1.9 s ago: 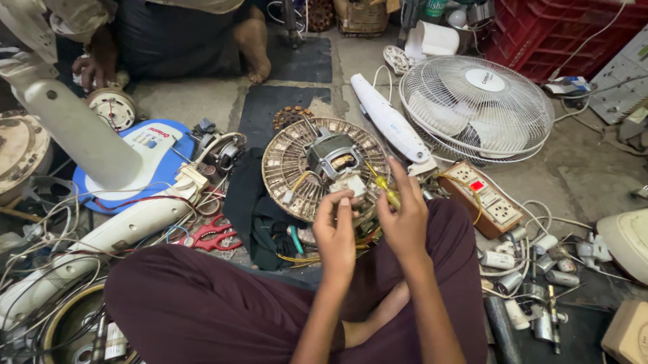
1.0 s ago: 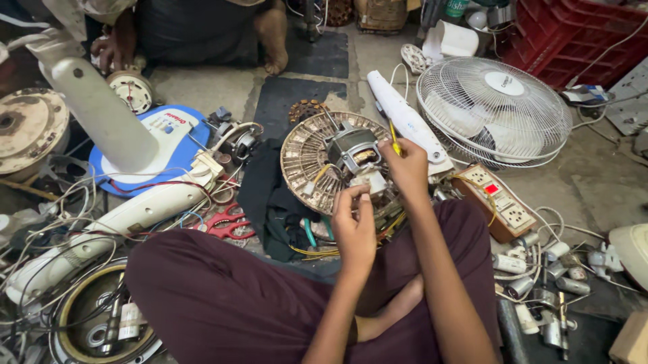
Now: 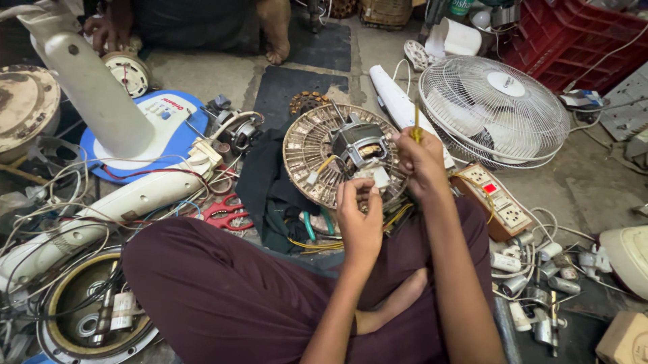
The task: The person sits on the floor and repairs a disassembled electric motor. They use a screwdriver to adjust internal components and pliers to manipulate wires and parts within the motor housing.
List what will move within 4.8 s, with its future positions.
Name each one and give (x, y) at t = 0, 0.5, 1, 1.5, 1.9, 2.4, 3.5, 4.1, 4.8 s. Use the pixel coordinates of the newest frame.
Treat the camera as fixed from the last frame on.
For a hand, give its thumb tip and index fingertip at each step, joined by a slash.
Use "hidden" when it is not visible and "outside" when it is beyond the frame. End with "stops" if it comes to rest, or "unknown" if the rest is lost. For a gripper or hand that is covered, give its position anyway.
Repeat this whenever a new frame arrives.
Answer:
yellow-handled screwdriver: (416, 127) (420, 183) (413, 180) (410, 181) (407, 176) (369, 203) (337, 194) (381, 203) (378, 183)
left hand: (375, 190)/(370, 184) (401, 190)/(400, 186) (413, 177)/(418, 185) (412, 179)/(415, 182) (407, 176)/(416, 178) (358, 184)/(370, 179) (323, 178)/(333, 172) (373, 187)/(382, 190) (370, 195)/(358, 167)
right hand: (397, 135)/(401, 136) (430, 179)/(410, 178) (418, 189)/(416, 181) (416, 182)/(412, 180) (415, 179)/(411, 171) (391, 143)/(393, 146) (415, 184)/(414, 175) (410, 241)/(404, 216) (388, 202)/(394, 179)

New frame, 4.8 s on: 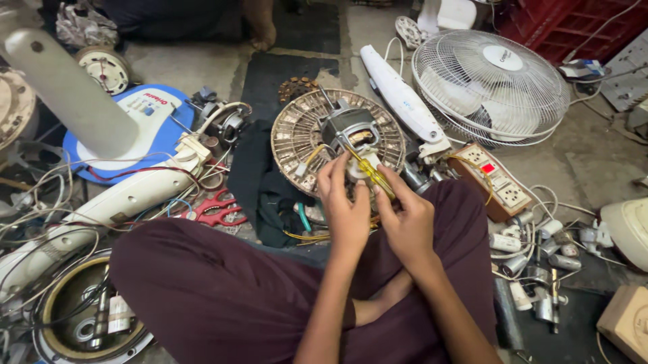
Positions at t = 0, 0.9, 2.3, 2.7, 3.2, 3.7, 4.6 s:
yellow-handled screwdriver: (368, 170) (361, 175) (382, 166) (374, 169) (371, 167) (367, 164) (368, 177)
fan motor with shaft and white gearbox: (350, 132) (350, 132) (352, 132) (351, 132) (349, 131) (350, 132) (361, 143)
left hand: (360, 183)/(346, 154) (351, 178)/(346, 155) (352, 180)/(353, 163) (351, 174)/(353, 167) (350, 174)/(350, 166) (317, 152)/(320, 156) (332, 93)/(336, 94)
right hand: (379, 189)/(384, 165) (370, 199)/(373, 173) (378, 166)/(406, 134) (375, 167)/(390, 140) (366, 171)/(382, 171) (363, 165)/(375, 157) (364, 179)/(376, 179)

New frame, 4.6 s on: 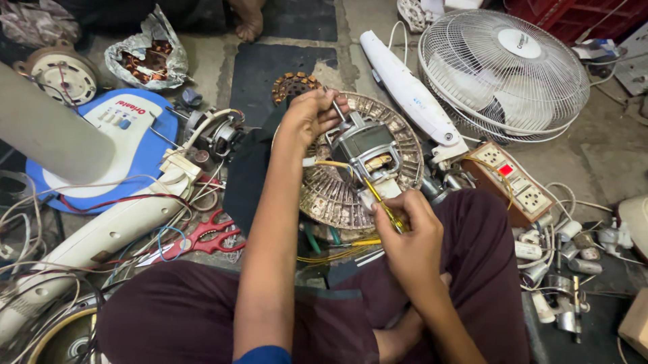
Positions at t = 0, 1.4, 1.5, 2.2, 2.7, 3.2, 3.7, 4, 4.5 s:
yellow-handled screwdriver: (383, 205) (378, 198) (387, 191) (384, 182) (384, 185) (384, 185) (388, 191) stops
fan motor with shaft and white gearbox: (367, 151) (330, 151) (328, 151) (328, 153) (331, 157) (329, 158) (330, 168) (331, 165) (335, 163)
round ribbed beige fan cover: (349, 161) (314, 166) (314, 167) (315, 174) stops
left hand: (330, 93)/(335, 94) (244, 154)/(248, 162) (238, 161)/(243, 168) (265, 136)/(264, 122) (259, 136)/(265, 129) (251, 136)/(260, 129) (252, 140)/(262, 126) (284, 140)/(282, 121) (313, 145)/(289, 119)
right hand: (378, 207)/(391, 208) (388, 203)/(390, 209) (395, 192)/(393, 196) (398, 187)/(399, 190) (396, 191)/(391, 204) (393, 188)/(391, 202) (398, 198)/(395, 164) (398, 186)/(391, 170) (397, 199)/(396, 166)

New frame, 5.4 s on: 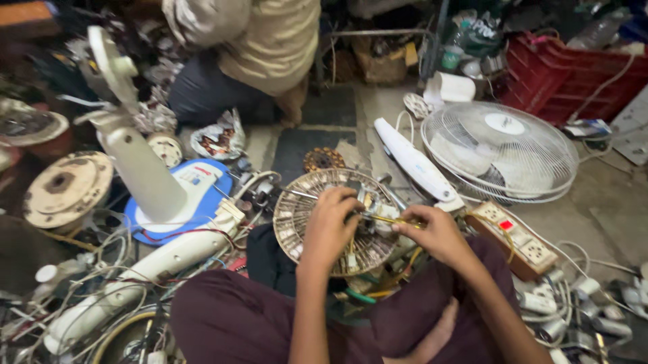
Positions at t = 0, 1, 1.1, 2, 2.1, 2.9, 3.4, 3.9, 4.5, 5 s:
yellow-handled screwdriver: (392, 220) (408, 221) (406, 222) (408, 222) (408, 225) (407, 224) (406, 224) (412, 219) (410, 223) (406, 218)
left hand: (359, 218)/(359, 208) (404, 236)/(412, 238) (412, 220)/(414, 225) (412, 224)/(413, 220) (412, 224)/(413, 225) (412, 226)/(409, 231) (407, 223)/(406, 229) (411, 220)/(412, 215) (408, 218)/(413, 224) (369, 216)/(370, 203)
right hand: (395, 228)/(401, 223) (459, 191)/(437, 189) (459, 194)/(436, 188) (435, 232)/(430, 232) (435, 233)/(430, 237) (437, 231)/(430, 244) (432, 229)/(429, 241) (429, 236)/(440, 214) (419, 237)/(431, 214) (417, 226)/(428, 210)

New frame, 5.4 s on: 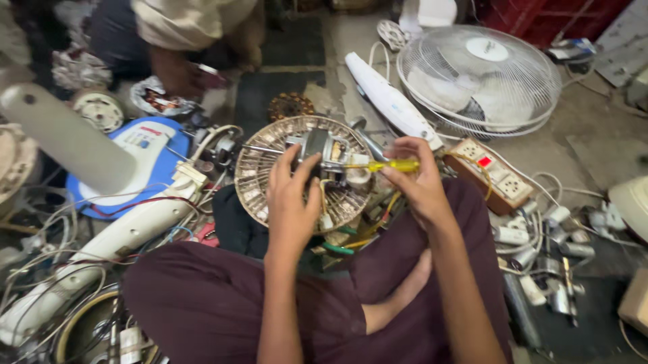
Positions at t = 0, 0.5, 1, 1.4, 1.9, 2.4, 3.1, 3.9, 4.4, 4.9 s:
yellow-handled screwdriver: (380, 166) (373, 171) (369, 180) (370, 181) (367, 186) (364, 184) (362, 180) (374, 194) (362, 186) (360, 186)
fan motor with shaft and white gearbox: (317, 152) (313, 156) (311, 157) stops
left hand: (315, 182)/(316, 158) (313, 195)/(319, 162) (308, 196)/(319, 162) (309, 195)/(319, 163) (307, 200)/(312, 180) (308, 203)/(315, 162) (309, 199)/(303, 161) (309, 199)/(314, 180) (307, 199)/(315, 165) (310, 190)/(314, 165)
right hand: (393, 171)/(401, 151) (394, 165)/(387, 165) (380, 176)/(373, 175) (378, 186)/(373, 178) (372, 198)/(374, 184) (356, 190)/(368, 178) (361, 179)/(365, 187) (374, 196)/(373, 195) (365, 191)/(366, 189) (361, 191)/(363, 188)

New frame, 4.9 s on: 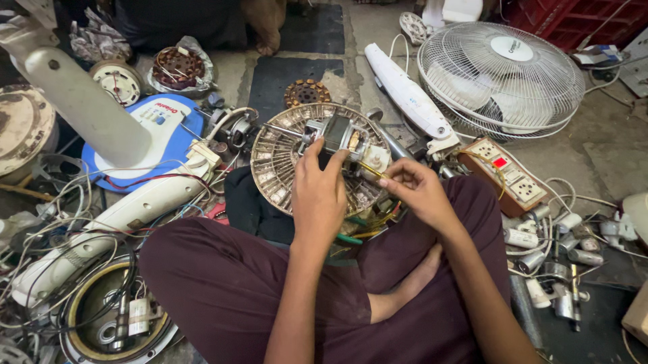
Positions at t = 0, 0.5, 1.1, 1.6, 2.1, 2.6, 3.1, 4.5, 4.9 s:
yellow-handled screwdriver: (385, 178) (387, 171) (388, 169) (432, 223) (434, 224) (455, 231) (399, 132) (382, 196) (384, 193)
fan motor with shaft and white gearbox: (337, 142) (333, 144) (338, 140) (340, 141) (339, 145) (339, 145) (338, 144) (312, 196) (317, 174)
left hand: (336, 176)/(343, 151) (343, 165)/(345, 152) (344, 164)/(344, 155) (358, 165)/(363, 157) (412, 206)/(413, 193) (435, 241)/(453, 218) (362, 127)/(339, 99) (268, 182)/(263, 180) (276, 150)/(278, 144)
right hand: (385, 183)/(387, 180) (383, 179)/(392, 170) (387, 172)/(388, 170) (426, 220)/(435, 215) (419, 228)/(424, 226) (446, 227)/(434, 216) (389, 146)/(391, 139) (355, 218)/(369, 194) (351, 210)/(373, 178)

